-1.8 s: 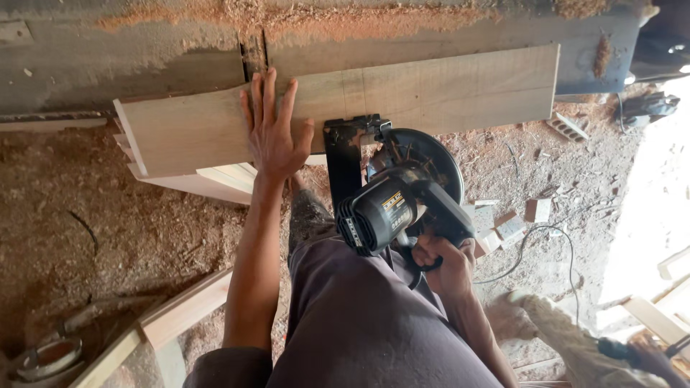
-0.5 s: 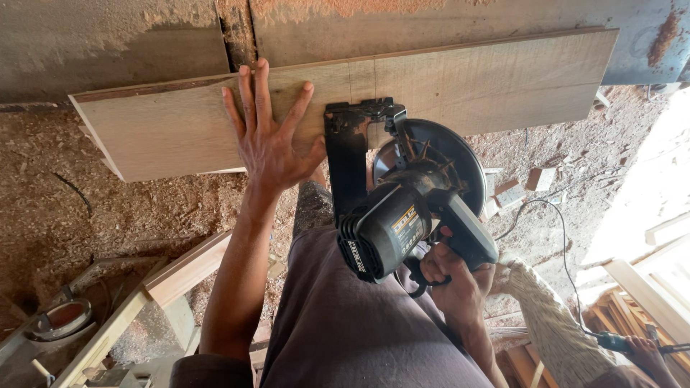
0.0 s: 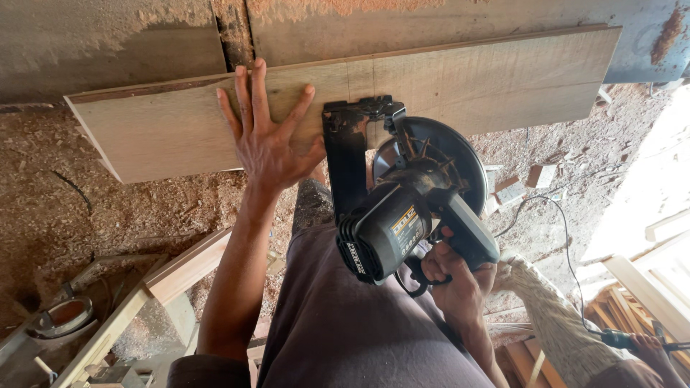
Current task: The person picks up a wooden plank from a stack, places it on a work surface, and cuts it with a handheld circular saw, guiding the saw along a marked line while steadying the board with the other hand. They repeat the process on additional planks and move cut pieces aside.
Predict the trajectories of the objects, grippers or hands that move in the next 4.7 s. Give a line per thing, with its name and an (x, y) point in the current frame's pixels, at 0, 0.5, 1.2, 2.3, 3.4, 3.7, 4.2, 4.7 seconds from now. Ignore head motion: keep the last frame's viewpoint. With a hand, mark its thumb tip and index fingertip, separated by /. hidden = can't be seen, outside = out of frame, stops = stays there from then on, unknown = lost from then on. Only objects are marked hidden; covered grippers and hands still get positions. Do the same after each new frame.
black handheld circular saw: (408, 194) (411, 182) (418, 159) (426, 119) (427, 73) (428, 38) outside (430, 10)
long pale wooden plank: (345, 105) (347, 98) (349, 90) (350, 85) (350, 82) (347, 79) (337, 87) (352, 106)
left hand: (330, 134)/(312, 91) (337, 129)/(320, 88) (335, 119)/(323, 79) (336, 115)/(327, 76) (335, 112)/(325, 76) (335, 112)/(327, 73) (327, 118)/(323, 64) (324, 135)/(324, 87)
right hand: (444, 249)/(447, 234) (450, 239)/(453, 223) (459, 218)/(467, 209) (472, 179)/(479, 168) (479, 138)/(487, 118) (487, 101)/(493, 77) (499, 36)/(512, 10) (498, 54)/(517, 40)

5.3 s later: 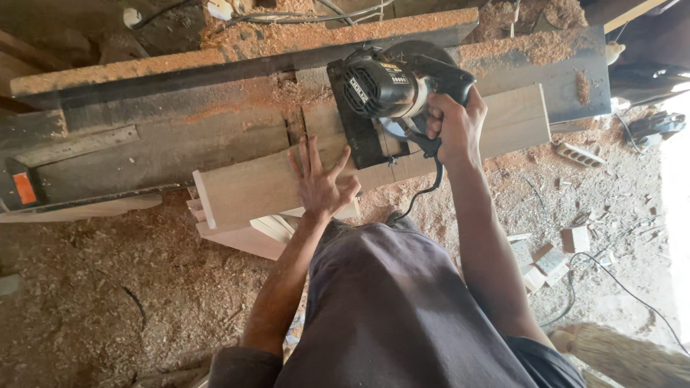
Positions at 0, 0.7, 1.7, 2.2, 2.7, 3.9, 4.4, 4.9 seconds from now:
black handheld circular saw: (397, 93) (427, 117) (528, 259) (542, 256) (553, 246) (549, 245) (528, 239) (429, 221)
long pale wooden plank: (375, 157) (370, 163) (444, 175) (384, 159) (438, 142) (390, 160) (375, 161) (360, 161)
left hand: (355, 178)/(350, 148) (342, 166)/(324, 139) outside (398, 192)/(405, 123) (429, 209)/(431, 136) (403, 191)/(400, 186) (365, 206)/(362, 136) (332, 170)/(316, 145)
right hand: (434, 94)/(444, 92) (451, 152)/(472, 139) (516, 280)/(534, 254) (524, 276)/(541, 250) (536, 266)/(551, 238) (536, 260)/(554, 237) (523, 262)/(541, 240) (464, 266)/(466, 261)

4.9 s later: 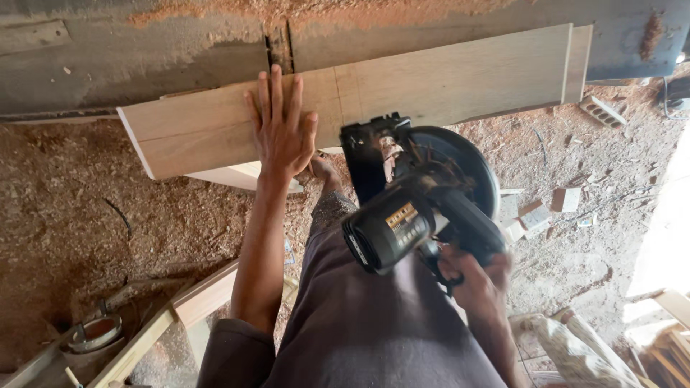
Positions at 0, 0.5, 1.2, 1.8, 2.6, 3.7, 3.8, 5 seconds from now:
black handheld circular saw: (420, 196) (391, 174) (387, 168) (388, 166) (390, 152) (387, 118) (387, 116) (379, 72)
long pale wooden plank: (350, 103) (334, 99) (336, 97) (337, 98) (331, 98) (324, 91) (323, 90) (323, 78)
left hand: (313, 114)/(297, 77) (306, 123)/(298, 78) (311, 125)/(307, 84) stops
right hand: (450, 254)/(454, 249) (429, 225)/(430, 217) (420, 215)/(427, 201) (423, 212)/(429, 199) (427, 195)/(434, 187) (428, 163)/(434, 151) (428, 159)/(434, 148) (421, 107)/(429, 99)

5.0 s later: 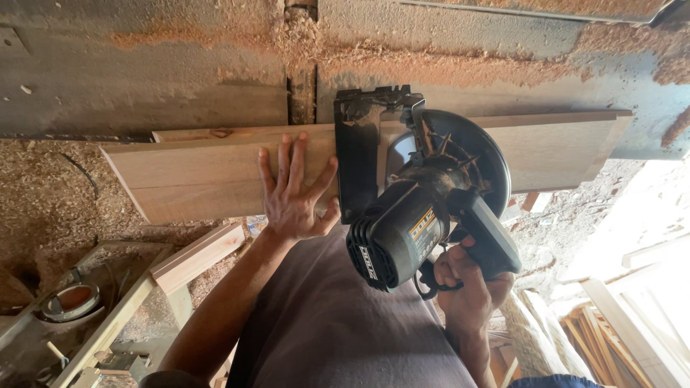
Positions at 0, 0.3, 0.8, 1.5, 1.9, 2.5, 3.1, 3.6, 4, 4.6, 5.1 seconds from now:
black handheld circular saw: (420, 191) (422, 177) (429, 142) (430, 174) (416, 196) (443, 255) (489, 340) (435, 339) (384, 349) (289, 383) hidden
long pale wooden plank: (356, 168) (356, 169) (358, 168) (366, 133) (371, 116) (380, 95) (358, 73) (345, 169) (377, 155) (331, 210) (352, 274)
left hand: (338, 198)/(335, 160) (336, 195)/(335, 157) (333, 196)/(334, 157) (330, 211)/(333, 172) (330, 222)/(325, 179) (318, 224)/(298, 194) (322, 247)/(362, 209) (371, 365)/(396, 300) (352, 355)/(380, 299) (364, 359)/(352, 348) outside
right hand: (460, 252)/(469, 242) (461, 240)/(472, 221) (470, 210)/(486, 183) (471, 217)/(496, 203) (466, 225)/(487, 211) (458, 287)/(486, 279) (474, 346)/(499, 336) (426, 323)/(434, 311) (383, 334)/(389, 325) (300, 371)/(301, 365) outside

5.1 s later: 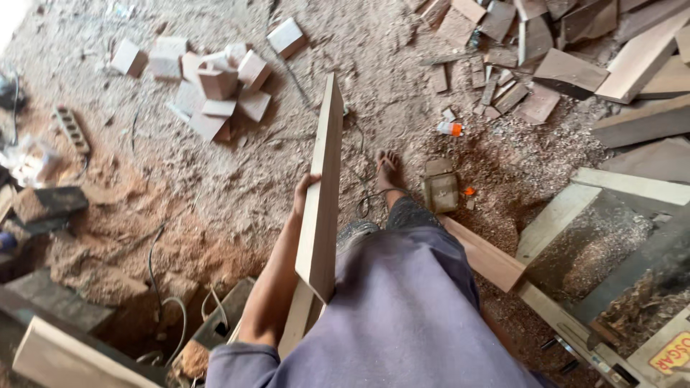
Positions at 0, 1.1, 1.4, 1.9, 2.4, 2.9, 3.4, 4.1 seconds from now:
black handheld circular saw: hidden hidden (519, 208) (451, 180) (279, 214) outside outside outside
long pale wooden plank: (321, 189) outside outside outside outside hidden hidden hidden
left hand: (322, 155)/(347, 164) outside outside (222, 249)/(227, 245) (279, 359)/(283, 349) outside outside outside
right hand: (437, 250)/(449, 233) (497, 185)/(507, 173) (494, 198)/(504, 181) (427, 197)/(422, 165) (286, 226)/(269, 206) outside outside outside

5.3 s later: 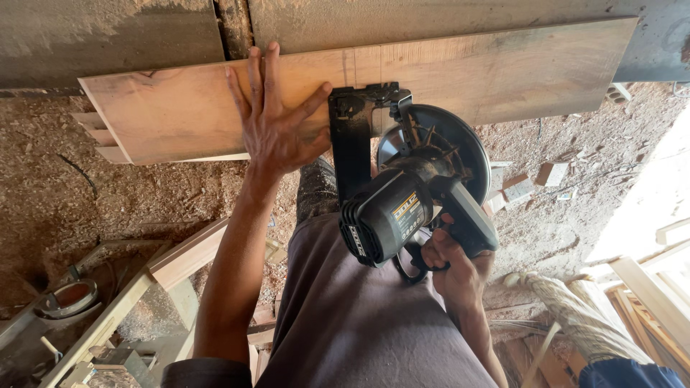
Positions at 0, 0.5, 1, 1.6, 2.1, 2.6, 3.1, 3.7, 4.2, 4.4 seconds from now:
black handheld circular saw: (410, 179) (411, 175) (412, 164) (414, 150) (416, 133) (417, 117) (418, 98) (420, 78) (425, 31) (425, 6)
left hand: (340, 126)/(328, 84) (340, 126)/(329, 84) (340, 125)/(328, 75) (334, 119)/(325, 77) (331, 115)/(324, 77) (331, 116)/(325, 77) (330, 115)/(326, 75) (330, 115)/(326, 75) (326, 116)/(328, 73) (326, 114)/(328, 67)
right hand: (441, 235)/(448, 218) (442, 233)/(451, 218) (446, 225)/(455, 213) (450, 208)/(459, 200) (453, 194)/(461, 181) (458, 176)/(469, 165) (461, 159)/(471, 148) (467, 140)/(477, 119) (476, 95)/(488, 76) (477, 71)/(497, 45)

